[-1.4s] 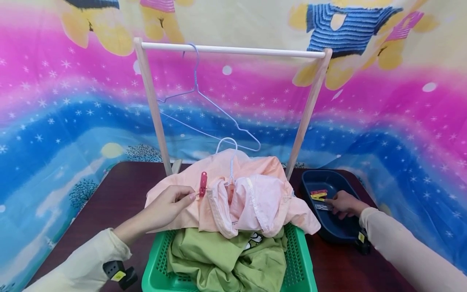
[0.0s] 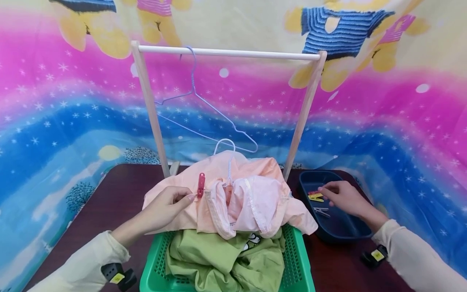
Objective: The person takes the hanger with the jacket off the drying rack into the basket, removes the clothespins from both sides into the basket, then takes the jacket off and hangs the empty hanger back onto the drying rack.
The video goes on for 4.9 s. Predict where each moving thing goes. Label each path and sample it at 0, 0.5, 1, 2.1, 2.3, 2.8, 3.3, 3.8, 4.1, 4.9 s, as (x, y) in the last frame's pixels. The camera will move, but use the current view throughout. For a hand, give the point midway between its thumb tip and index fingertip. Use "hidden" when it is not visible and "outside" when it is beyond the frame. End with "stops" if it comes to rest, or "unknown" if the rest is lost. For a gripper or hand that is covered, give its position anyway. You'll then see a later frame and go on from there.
pink jacket: (232, 195) (232, 196) (233, 197) (227, 198) (227, 199) (227, 205) stops
white wire hanger: (230, 176) (231, 176) (233, 177) (235, 167) (236, 166) (238, 156) (237, 151) stops
right hand: (321, 190) (308, 190) (292, 191) (235, 192) (229, 189) (212, 182) (205, 181) (206, 182) stops

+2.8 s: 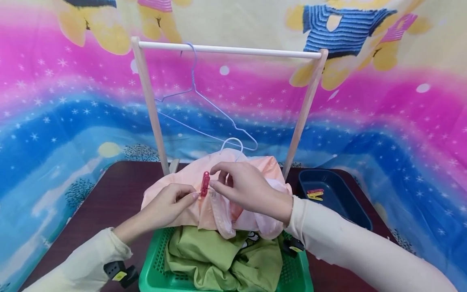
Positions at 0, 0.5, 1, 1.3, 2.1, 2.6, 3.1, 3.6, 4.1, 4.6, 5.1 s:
red clothespin: (205, 183) (204, 184) (205, 185) (205, 186) (205, 184) (207, 176) (223, 175) (245, 177) (264, 174) (290, 172) (317, 176)
pink jacket: (226, 203) (225, 204) (226, 204) (225, 204) (226, 204) (229, 200) (232, 197) stops
white wire hanger: (238, 154) (237, 149) (238, 150) (238, 150) (239, 149) (237, 146) (235, 152) (233, 175) stops
right hand: (212, 180) (205, 179) (206, 180) (206, 184) (208, 181) (211, 175) (231, 169) (253, 171) (274, 169) (301, 168) (329, 175)

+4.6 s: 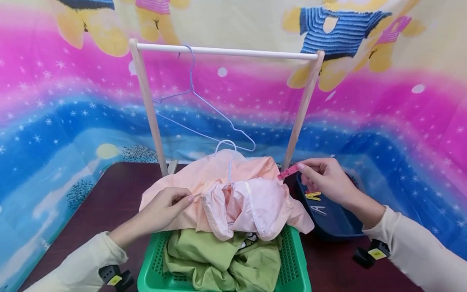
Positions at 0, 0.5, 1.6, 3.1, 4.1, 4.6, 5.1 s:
red clothespin: (288, 172) (315, 175) (321, 210) (324, 220) stops
left hand: (194, 205) (194, 204) (194, 204) (194, 206) (187, 202) stops
right hand: (299, 168) (327, 175) (331, 213) (335, 215) (289, 182) (255, 188) (258, 185)

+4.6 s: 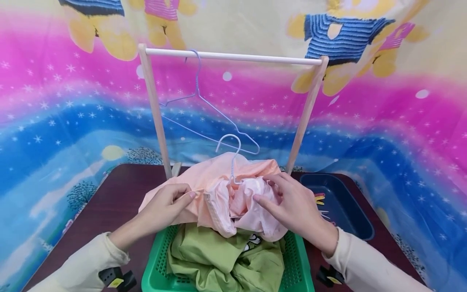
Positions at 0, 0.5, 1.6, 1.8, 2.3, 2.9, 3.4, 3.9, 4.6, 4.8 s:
pink jacket: (232, 196) (231, 193) (235, 181) (235, 182) (236, 196) (237, 199) (242, 201) (242, 200) (240, 199) (240, 196)
white wire hanger: (233, 178) (234, 178) (217, 163) (216, 161) (224, 169) (230, 178) (236, 181) (238, 178) (243, 174) (251, 168)
left hand: (192, 201) (191, 200) (176, 188) (176, 186) (183, 192) (187, 197) (191, 198) (202, 177) (201, 172) (187, 165)
right hand: (260, 190) (262, 188) (299, 170) (288, 180) (260, 223) (264, 231) (279, 189) (277, 196) (280, 195) (286, 191)

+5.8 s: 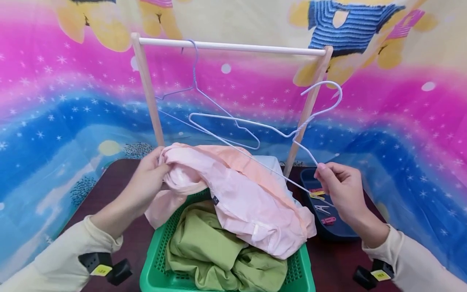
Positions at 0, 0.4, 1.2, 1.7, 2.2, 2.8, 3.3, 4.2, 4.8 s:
pink jacket: (233, 188) (234, 200) stops
white wire hanger: (284, 140) (281, 142) (266, 159) (268, 162) (279, 158) (290, 144) (290, 134) (295, 111) (289, 92)
left hand: (179, 157) (224, 202) (220, 244) (227, 233) (224, 228) (223, 227) (217, 219) (209, 206) (206, 202)
right hand: (320, 171) (318, 172) (305, 182) (304, 183) (312, 178) (321, 166) (322, 154) (327, 131) (323, 111)

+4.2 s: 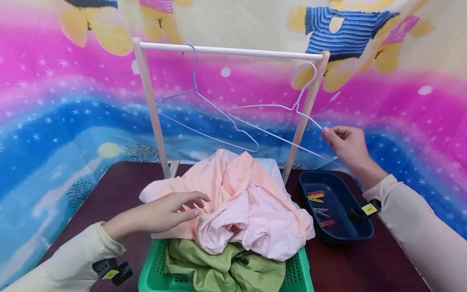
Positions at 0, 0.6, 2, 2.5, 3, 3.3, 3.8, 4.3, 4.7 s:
white wire hanger: (293, 114) (287, 95) (281, 99) stops
left hand: (208, 207) (205, 204) (204, 203) (200, 201) (187, 196) (178, 196) (162, 188) (151, 186) (163, 193)
right hand: (324, 133) (321, 114) (313, 116) (319, 116) (336, 124) (340, 139) (313, 186) (302, 204) (295, 206)

